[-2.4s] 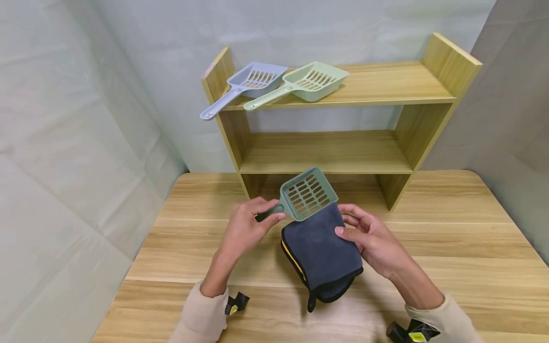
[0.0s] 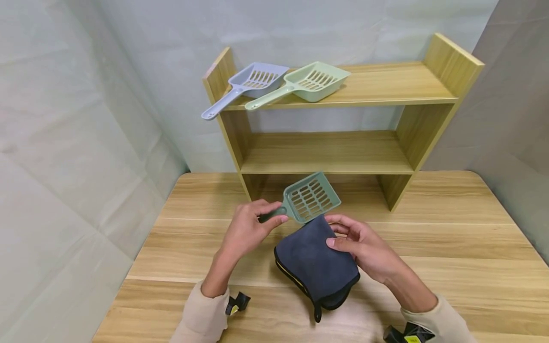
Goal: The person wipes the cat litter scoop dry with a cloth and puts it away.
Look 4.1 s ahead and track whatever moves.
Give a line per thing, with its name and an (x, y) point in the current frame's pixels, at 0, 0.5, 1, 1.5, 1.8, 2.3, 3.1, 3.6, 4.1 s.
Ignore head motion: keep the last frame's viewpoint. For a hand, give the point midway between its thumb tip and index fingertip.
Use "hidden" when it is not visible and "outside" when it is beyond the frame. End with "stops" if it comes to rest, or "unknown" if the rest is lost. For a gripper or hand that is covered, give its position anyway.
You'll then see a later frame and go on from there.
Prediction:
dark green litter scoop: (305, 201) (301, 202) (298, 202) (297, 200) (299, 199) (305, 197) (332, 161) (349, 132) (367, 97)
folded dark gray and yellow cloth: (317, 262) (324, 270) (333, 266) (338, 258) (342, 260) (347, 261) stops
left hand: (276, 212) (274, 213) (269, 216) (268, 215) (269, 214) (273, 210) (294, 174) (309, 146) (331, 106)
right hand: (313, 233) (316, 232) (325, 229) (339, 227) (344, 227) (351, 230) stops

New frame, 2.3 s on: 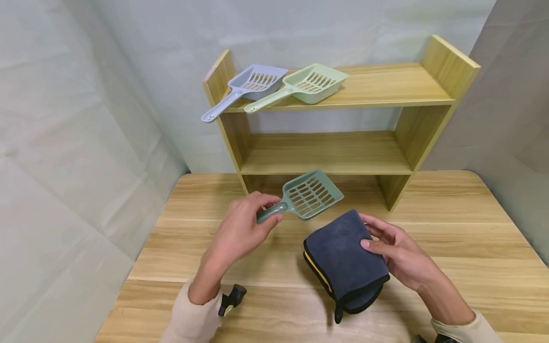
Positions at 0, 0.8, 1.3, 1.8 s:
dark green litter scoop: (305, 197) (331, 162) (347, 134) (364, 99)
left hand: (272, 210) (293, 175) (308, 147) (329, 108)

